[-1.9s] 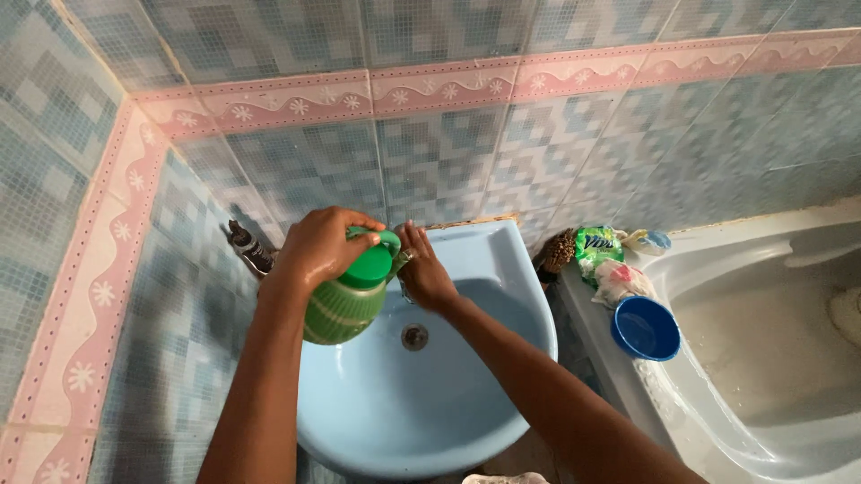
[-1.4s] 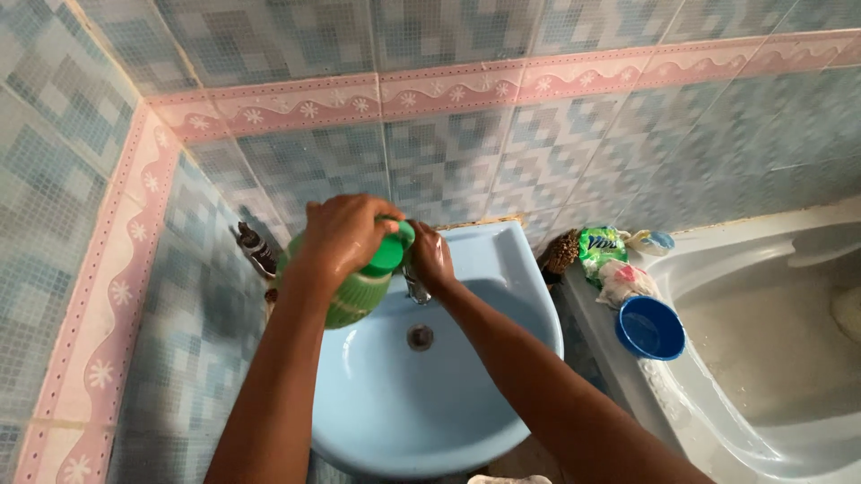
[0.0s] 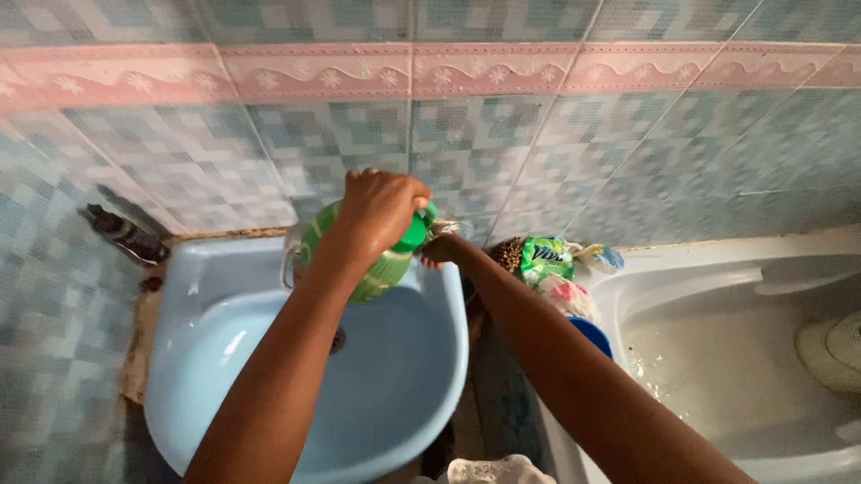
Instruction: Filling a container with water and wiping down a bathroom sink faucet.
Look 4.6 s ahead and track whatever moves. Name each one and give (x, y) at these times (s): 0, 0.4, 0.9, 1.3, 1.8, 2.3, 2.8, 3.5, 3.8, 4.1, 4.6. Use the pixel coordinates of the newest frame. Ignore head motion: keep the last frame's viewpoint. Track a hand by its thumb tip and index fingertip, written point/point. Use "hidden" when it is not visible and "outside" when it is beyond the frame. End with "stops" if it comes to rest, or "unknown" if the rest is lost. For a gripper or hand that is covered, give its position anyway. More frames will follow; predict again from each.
green striped plastic kettle: (363, 251) (374, 259) (402, 314) (382, 331) (359, 389) (372, 439) (490, 367) (502, 391) (519, 383) (485, 390) (412, 446)
round green kettle lid: (410, 233) (423, 243) (432, 289) (433, 330) (415, 394) (387, 389) (471, 338) (467, 399) (487, 386) (456, 440) (383, 466)
left hand: (421, 201)/(425, 196) (435, 218)/(435, 216) (442, 266)/(443, 264) (443, 310)/(449, 307) (424, 379)/(434, 370) (382, 371)/(376, 348) (408, 350)/(396, 333) (410, 395)/(411, 387) (352, 424)/(355, 411) (399, 442)/(406, 434) (294, 469)/(295, 456)
right hand: (415, 253)/(416, 259) (434, 251)/(432, 261) (430, 296)/(431, 296) (436, 325)/(436, 329) (434, 374)/(428, 377) (411, 354)/(402, 376) (474, 328)/(477, 317) (441, 391)/(449, 378) (466, 383)/(464, 368) (425, 449)/(432, 422) (351, 474)/(371, 448)

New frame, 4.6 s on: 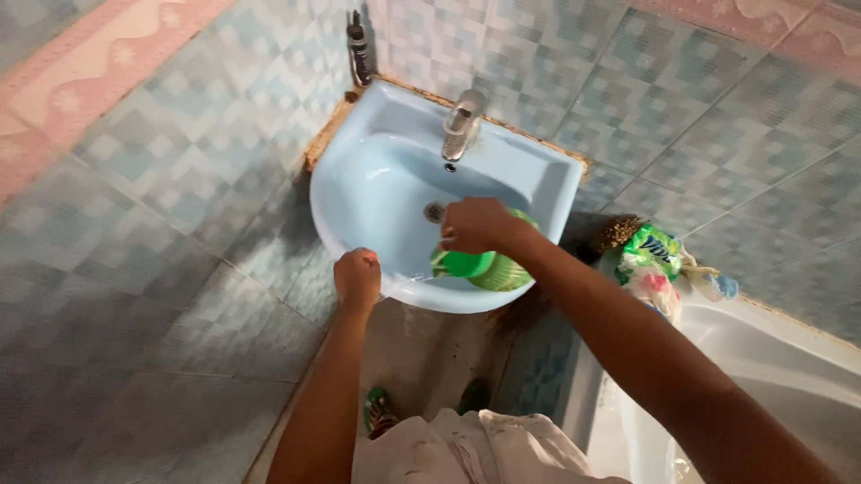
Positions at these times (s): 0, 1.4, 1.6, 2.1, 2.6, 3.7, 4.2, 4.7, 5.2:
green striped plastic kettle: (494, 259) (400, 175) (390, 180) (480, 231) (608, 480) outside outside outside outside
round green kettle lid: (465, 261) (366, 165) (381, 158) (487, 222) (633, 483) outside outside outside outside
left hand: (375, 260)/(379, 254) (333, 185)/(333, 181) (359, 166)/(359, 163) (481, 208)/(477, 197) (635, 464)/(630, 445) outside outside outside outside
right hand: (443, 251)/(463, 246) (341, 142)/(363, 137) (374, 147)/(394, 144) (484, 224)/(503, 222) outside outside outside outside outside

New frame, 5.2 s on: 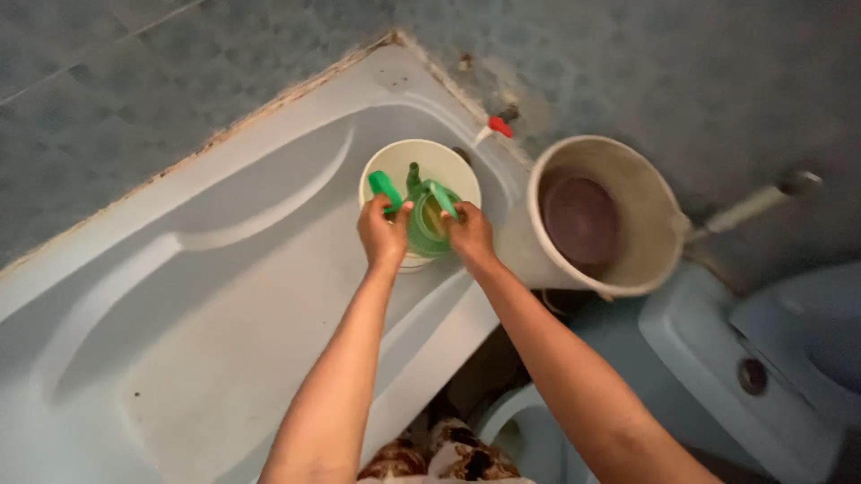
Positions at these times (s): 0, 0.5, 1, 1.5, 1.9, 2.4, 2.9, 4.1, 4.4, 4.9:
green striped plastic kettle: (430, 221) (432, 205) (436, 214) (434, 223) (431, 235) (417, 257) (432, 236) outside outside outside
round green kettle lid: (385, 191) (392, 197) (405, 213) (410, 215) (414, 218) (410, 222) (389, 205) outside outside outside
left hand: (409, 205)/(392, 205) (404, 216)/(398, 207) (403, 235)/(408, 223) (410, 236)/(412, 226) (412, 238)/(416, 229) (412, 239)/(411, 229) (394, 210)/(387, 211) outside outside outside
right hand: (444, 211)/(449, 210) (424, 219)/(430, 198) (425, 243)/(427, 236) (425, 254)/(422, 244) (421, 254)/(419, 248) (423, 252)/(426, 245) (440, 235)/(448, 229) outside outside outside

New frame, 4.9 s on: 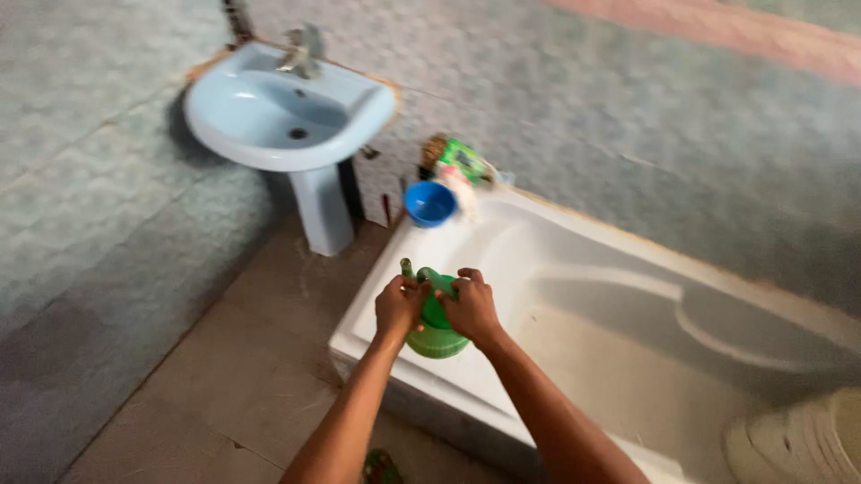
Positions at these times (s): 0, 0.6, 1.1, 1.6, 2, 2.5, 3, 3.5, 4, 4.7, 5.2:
green striped plastic kettle: (436, 323) (313, 232) (289, 157) (329, 97) (319, 49) (322, 29) (302, 26) (295, 34) (258, 30) (205, 26) (199, 47)
round green kettle lid: (436, 302) (312, 215) (289, 141) (335, 82) (317, 37) (318, 17) (302, 9) (295, 21) (257, 18) (194, 23) (183, 39)
left hand: (429, 283)/(418, 289) (281, 212)/(283, 214) (279, 138)/(279, 139) (302, 74)/(304, 78) (308, 42)/(294, 17) (312, 35)/(297, 20) (298, 18)/(307, 26) (297, 52)/(304, 47) (270, 34)/(278, 34) (210, 52)/(219, 59) (160, 78)/(172, 83)
right hand: (440, 294)/(452, 287) (313, 205)/(328, 198) (286, 125)/(302, 134) (333, 67)/(350, 81) (312, 24)/(322, 24) (311, 1)/(323, 1) outside (287, 5)/(298, 9) (249, 4)/(262, 5) (180, 16)/(185, 14) (165, 28)/(171, 24)

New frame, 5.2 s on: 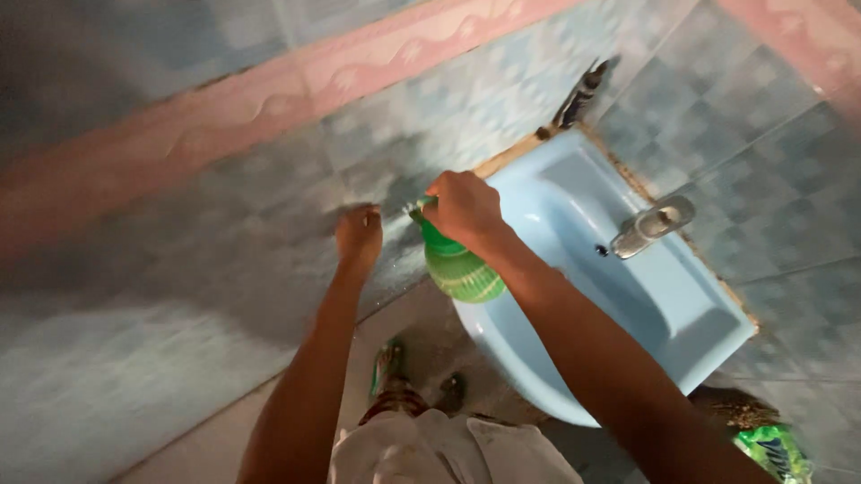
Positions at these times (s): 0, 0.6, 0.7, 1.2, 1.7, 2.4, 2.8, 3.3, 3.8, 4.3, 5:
green striped plastic kettle: (463, 261) (416, 284) (425, 283) (594, 366) (781, 406) (819, 408) (803, 393) (740, 419) (751, 408) (726, 438) (687, 459)
round green kettle lid: (444, 234) (412, 256) (423, 257) (610, 342) (798, 378) (832, 375) (823, 371) (749, 397) (750, 382) (724, 409) (682, 434)
left hand: (371, 213)/(380, 211) (361, 213)/(366, 205) (376, 210)/(381, 204) (586, 284)/(588, 280) (746, 321)/(738, 321) (719, 301)/(721, 296) (729, 299)/(732, 295) (708, 317)/(709, 315) (662, 338)/(679, 312) (665, 360)/(673, 330) (614, 369)/(621, 362)
right hand: (426, 211)/(434, 194) (401, 235)/(419, 232) (416, 237)/(438, 238) (623, 317)/(641, 322) (821, 358)/(834, 349) (846, 349)/(856, 346) (844, 348)/(853, 343) (766, 376)/(767, 370) (755, 355)/(750, 349) (724, 382)/(721, 373) (667, 400)/(668, 398)

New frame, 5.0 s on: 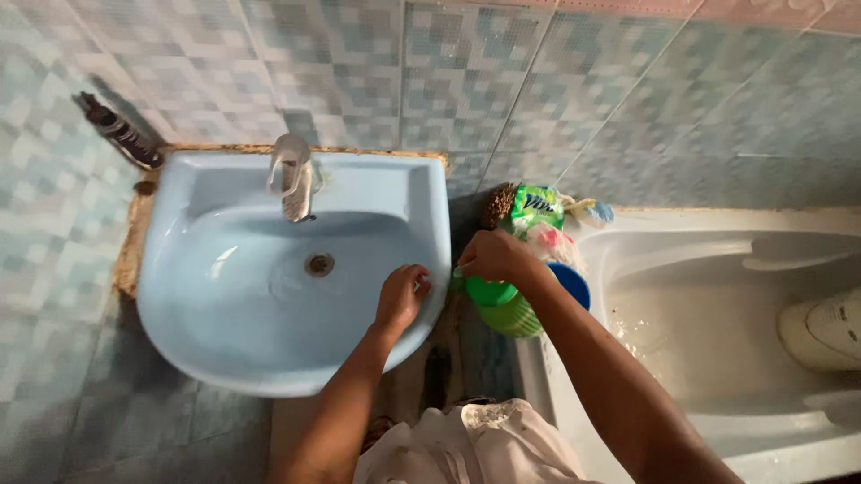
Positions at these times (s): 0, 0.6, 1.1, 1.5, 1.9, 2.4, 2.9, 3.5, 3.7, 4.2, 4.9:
green striped plastic kettle: (507, 301) (454, 390) (439, 430) (422, 433) (333, 446) (251, 422) (209, 417) (204, 360) (210, 351) (241, 269) (261, 204)
round green kettle lid: (491, 286) (441, 362) (417, 403) (394, 415) (307, 420) (227, 391) (183, 381) (173, 328) (176, 322) (210, 243) (228, 171)
left hand: (425, 283)/(425, 272) (359, 315)/(360, 317) (322, 339)/(319, 362) (233, 397)/(250, 409) (223, 373)/(229, 366) (166, 337)/(176, 331) (153, 332)/(163, 325) (141, 322)/(148, 316) (158, 313)/(163, 303) (158, 281)/(158, 277) (173, 257)/(174, 253)
right hand: (460, 274)/(465, 270) (418, 341)/(426, 338) (389, 385)/(393, 368) (361, 401)/(362, 386) (271, 403)/(279, 385) (193, 367)/(209, 350) (148, 357)/(173, 344) (136, 300)/(160, 306) (140, 299)/(155, 300) (170, 227)/(191, 216) (186, 146)/(209, 125)

